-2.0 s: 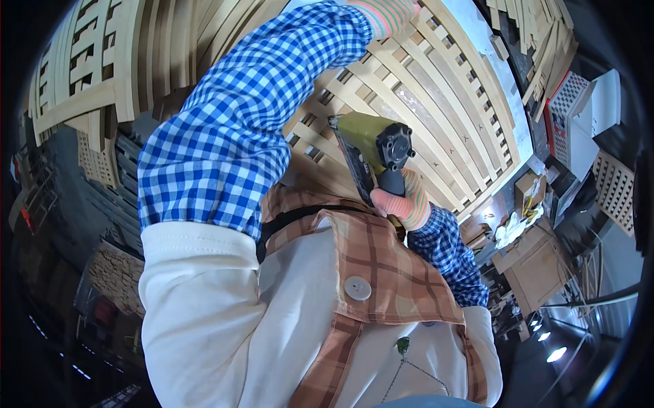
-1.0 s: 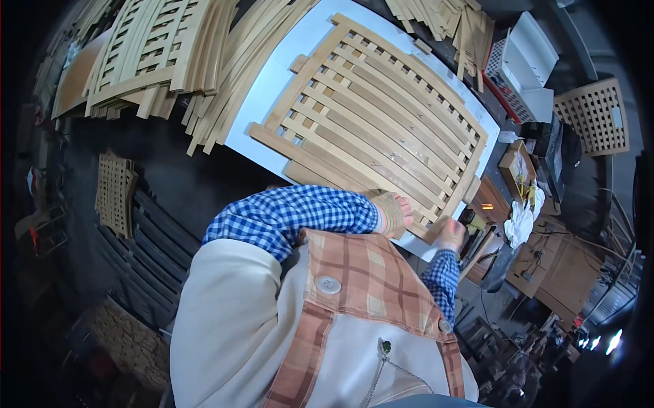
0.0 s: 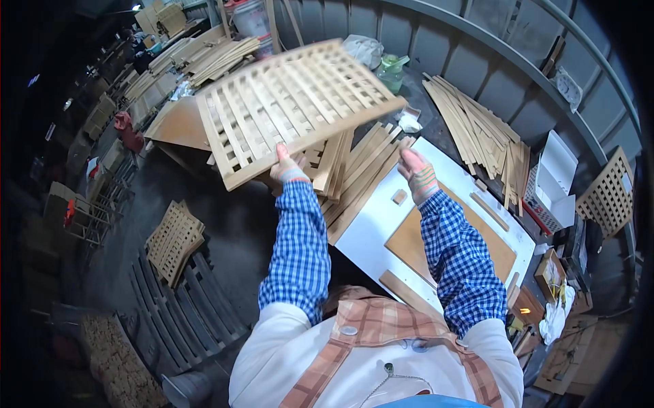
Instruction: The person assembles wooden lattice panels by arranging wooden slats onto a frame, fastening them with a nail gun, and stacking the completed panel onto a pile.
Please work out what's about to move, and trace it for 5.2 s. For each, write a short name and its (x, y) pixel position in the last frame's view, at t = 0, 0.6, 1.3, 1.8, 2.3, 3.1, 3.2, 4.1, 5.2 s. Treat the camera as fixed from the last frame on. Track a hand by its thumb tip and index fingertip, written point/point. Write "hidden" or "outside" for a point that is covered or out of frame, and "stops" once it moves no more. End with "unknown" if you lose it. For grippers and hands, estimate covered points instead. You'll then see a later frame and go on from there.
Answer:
thin wooden slat: hidden hidden (467, 232) (467, 232) (467, 232) (473, 238) (472, 235) (371, 159) hidden
dark pliers: hidden hidden hidden hidden hidden (543, 328) (543, 328) (543, 328) (559, 326)
left hand: (280, 142)/(285, 150) (296, 137)/(294, 132) (435, 264)/(435, 249) (388, 221)/(374, 213) (412, 231)/(416, 213) (466, 244)/(468, 236) (464, 243)/(468, 235) (367, 186)/(364, 174) (458, 263)/(468, 255)
right hand: (408, 151)/(404, 148) (477, 258)/(470, 255) (479, 325)/(492, 314) (482, 319)/(483, 329) (477, 323)/(492, 314) (476, 270)/(485, 262) (476, 270)/(484, 262) (486, 282)/(492, 274) (564, 337)/(563, 330)

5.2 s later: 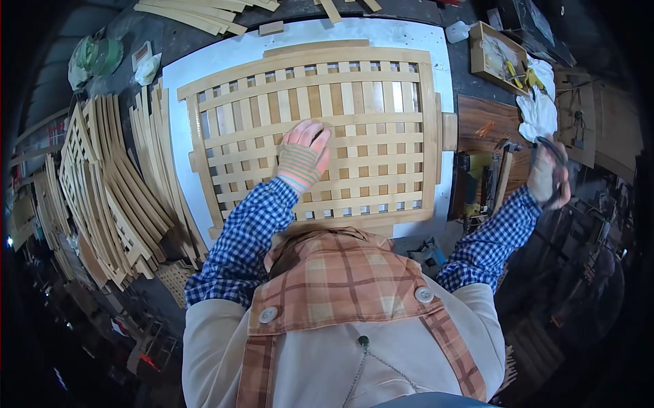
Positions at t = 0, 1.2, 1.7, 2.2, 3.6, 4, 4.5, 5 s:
dark pliers: (553, 168) (534, 176) hidden hidden hidden hidden hidden hidden
thin wooden slat: hidden hidden hidden hidden (299, 110) (224, 50) (214, 29) (213, 25)
thin wooden slat: hidden hidden hidden hidden hidden hidden (228, 9) (338, 102)
left hand: (324, 150)/(328, 133) (288, 91)/(278, 75) (214, 33)/(207, 42) (238, 36)/(238, 41) (303, 114)/(303, 96) (203, 51)/(203, 37) (188, 36)/(188, 22) (312, 109)/(313, 88)
right hand: (566, 185)/(562, 172) (521, 173)/(530, 172) (432, 99)/(433, 86) (334, 109)/(333, 94) (390, 112)/(398, 86) (293, 64)/(299, 45) (268, 8)/(274, 13) (447, 79)/(450, 70)

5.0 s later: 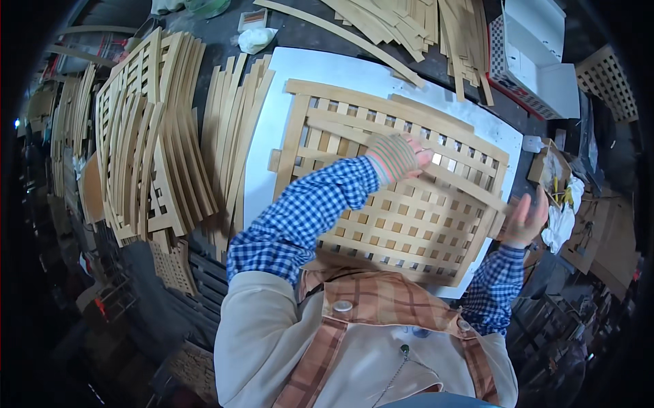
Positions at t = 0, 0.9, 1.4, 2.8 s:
olive and black nail gun: (507, 262) (507, 262) hidden (494, 236)
thin wooden slat: (414, 161) (396, 157) (391, 152) (391, 152)
narrow wooden batten: hidden hidden (145, 172) (406, 172)
left hand: (410, 168)/(418, 150) (410, 171)/(408, 156) (170, 151)/(166, 148) (408, 191)/(420, 166)
right hand: (520, 191)/(523, 183) (457, 196)/(474, 179) (472, 199)/(485, 184) (506, 245)/(493, 240)

